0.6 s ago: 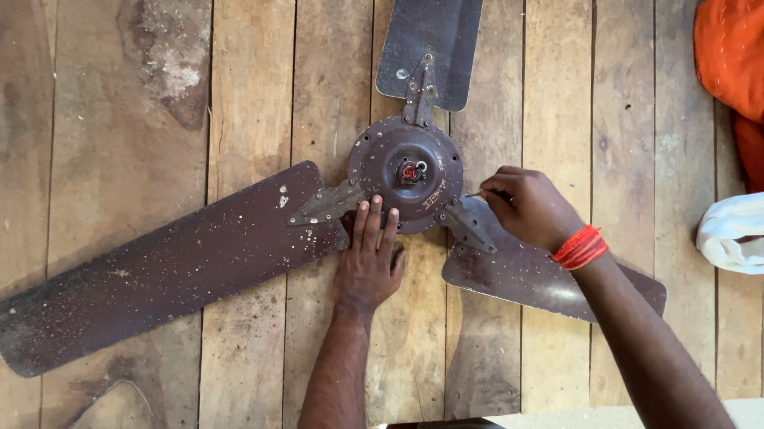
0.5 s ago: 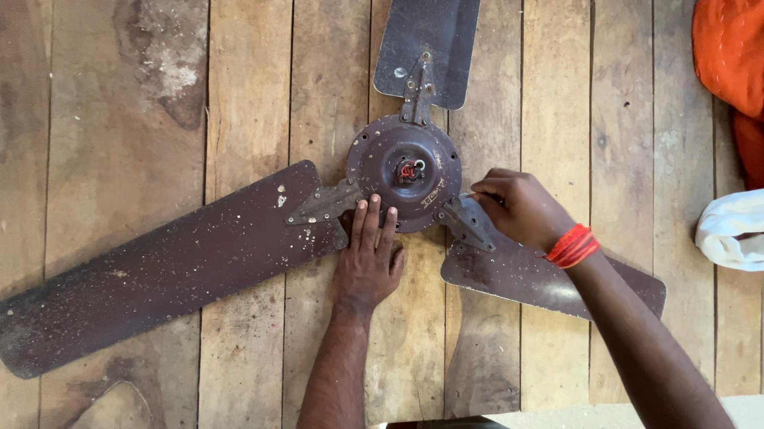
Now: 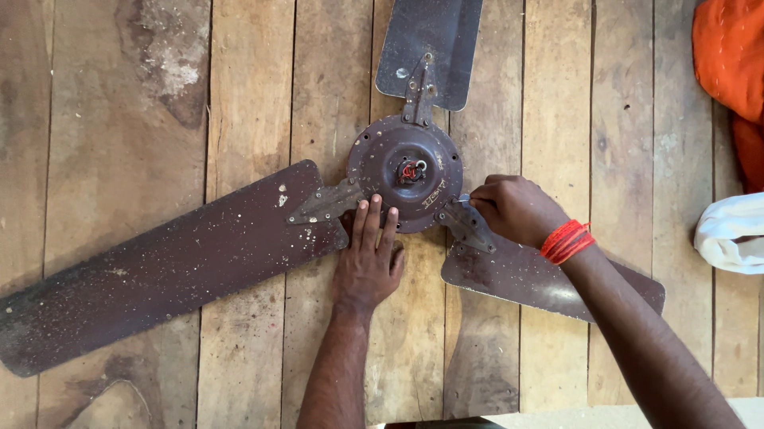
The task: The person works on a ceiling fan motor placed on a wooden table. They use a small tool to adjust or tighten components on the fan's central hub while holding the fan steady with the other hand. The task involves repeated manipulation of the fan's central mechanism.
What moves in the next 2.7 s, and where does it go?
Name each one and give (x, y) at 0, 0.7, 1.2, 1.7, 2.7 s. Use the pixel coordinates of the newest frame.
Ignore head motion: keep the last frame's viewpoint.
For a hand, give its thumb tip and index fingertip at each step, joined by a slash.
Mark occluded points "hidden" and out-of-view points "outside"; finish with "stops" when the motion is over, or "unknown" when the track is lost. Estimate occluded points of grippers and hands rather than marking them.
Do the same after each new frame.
small thin metal tool: (469, 197) (459, 201) (469, 207) (477, 207) (497, 205)
right hand: (475, 204)/(473, 203) (471, 199)/(457, 201) (479, 205)/(470, 215) (487, 207)/(465, 204) (482, 199)/(484, 196)

